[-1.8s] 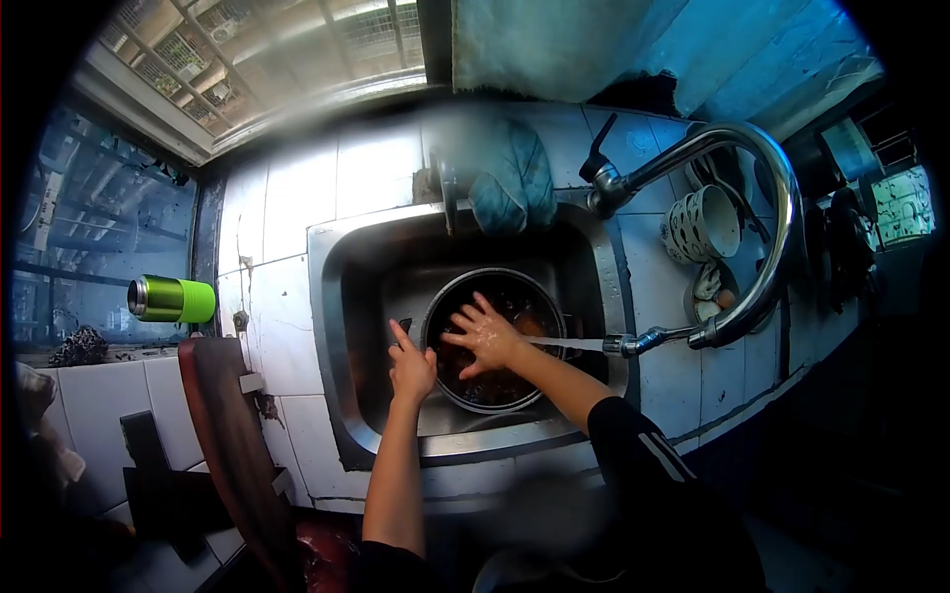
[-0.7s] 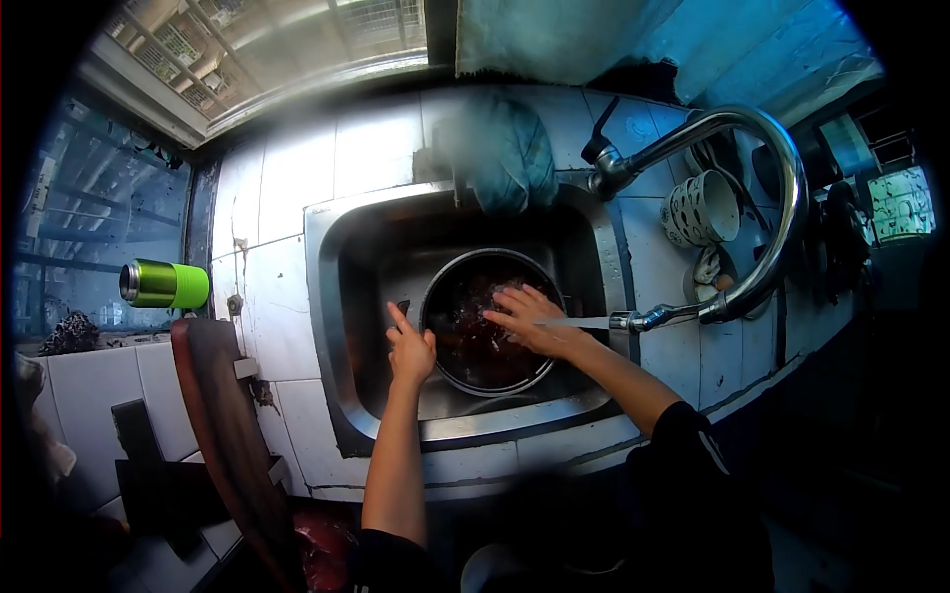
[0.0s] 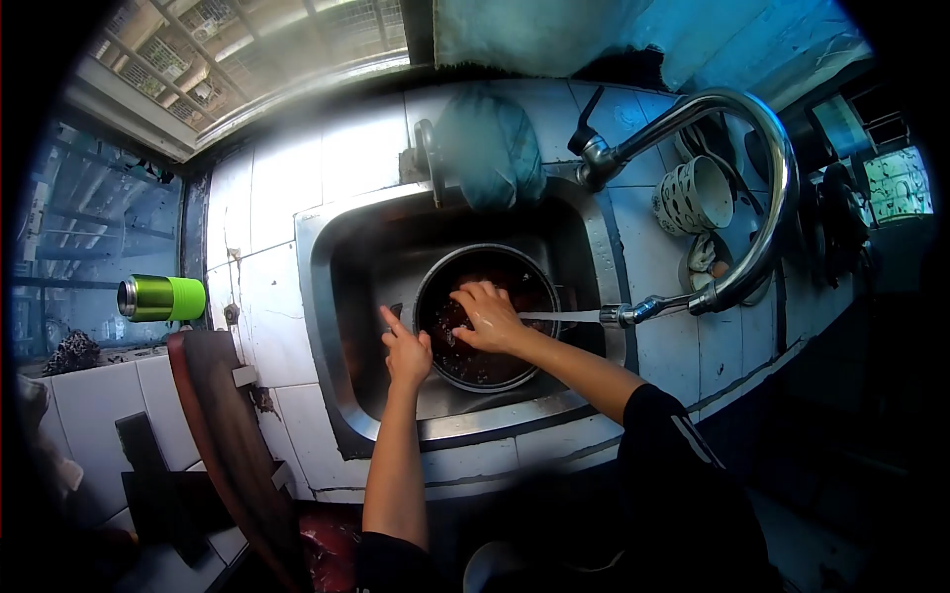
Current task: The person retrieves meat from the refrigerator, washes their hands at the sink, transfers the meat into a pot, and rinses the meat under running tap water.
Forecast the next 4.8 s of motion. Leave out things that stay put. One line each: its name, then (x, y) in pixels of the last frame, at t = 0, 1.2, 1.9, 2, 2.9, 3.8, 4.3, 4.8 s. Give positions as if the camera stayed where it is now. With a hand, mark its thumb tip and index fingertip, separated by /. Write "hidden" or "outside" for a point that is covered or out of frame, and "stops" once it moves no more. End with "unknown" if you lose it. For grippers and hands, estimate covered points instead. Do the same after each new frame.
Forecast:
steel pot with two handles: (487, 317) (487, 317) (487, 317) (487, 317) (487, 317) (485, 321) (497, 318) (510, 312)
chunks of red meat: (484, 329) (470, 328) (474, 326) (476, 323) (477, 316) (482, 325) (495, 325) (505, 322)
left hand: (422, 334)/(379, 308) (429, 347)/(378, 325) (432, 355)/(377, 331) (432, 355)/(377, 330) (540, 303)/(540, 305) (418, 338)/(413, 351) (435, 352)/(435, 361) (456, 338)/(458, 351)
right hand: (464, 326)/(461, 290) (488, 306)/(483, 320) (466, 344)/(465, 308) (500, 325)/(502, 295) (608, 72)/(598, 71) (537, 309)/(543, 289) (521, 287)/(524, 275) (527, 278)/(527, 269)

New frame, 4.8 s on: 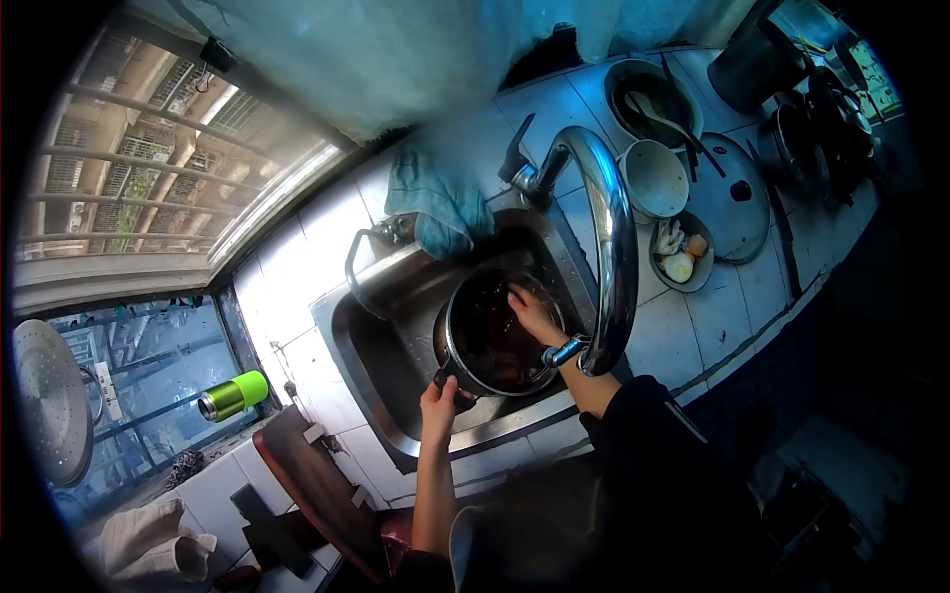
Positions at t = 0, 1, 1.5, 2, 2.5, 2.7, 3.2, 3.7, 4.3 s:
steel pot with two handles: (500, 334) (496, 333) (489, 336) (472, 349) (471, 358) (473, 360) (475, 364) (478, 363) (500, 341)
left hand: (451, 376)/(457, 384) (466, 368)/(474, 375) (477, 369)/(481, 371) (482, 388)/(479, 391) (486, 400)/(480, 405) (487, 401)/(481, 406) (492, 402)/(485, 407) (492, 401)/(486, 407) (444, 380)/(453, 384)
right hand: (512, 297)/(514, 284) (485, 349)/(486, 309) (483, 359)/(478, 316) (462, 365)/(460, 335) (462, 364)/(462, 337) (464, 362)/(458, 342) (462, 370)/(454, 349) (467, 363)/(458, 355) (510, 328)/(512, 319)

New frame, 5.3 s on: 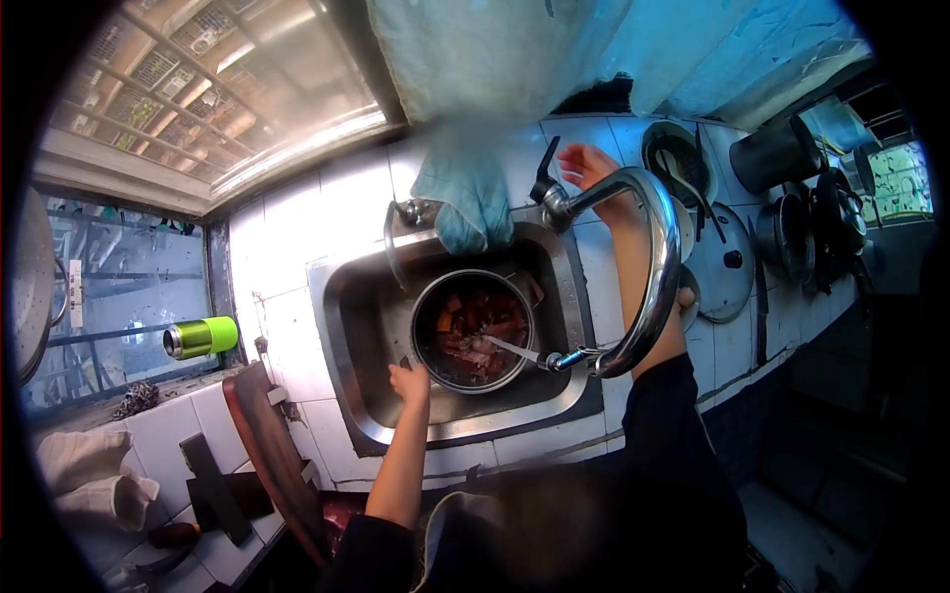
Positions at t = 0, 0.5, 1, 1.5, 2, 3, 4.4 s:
left hand: (415, 368)/(396, 364) (501, 345)/(491, 329) (485, 357)/(479, 344) (514, 410)/(518, 391) (542, 478)/(554, 461) (457, 475)/(466, 457) (504, 323)/(518, 321)
right hand: (588, 147)/(571, 146) (512, 319)/(514, 304) (506, 307)/(509, 304) (595, 406)/(586, 410) (677, 507)/(661, 509) (673, 463)/(645, 462) (543, 323)/(524, 311)

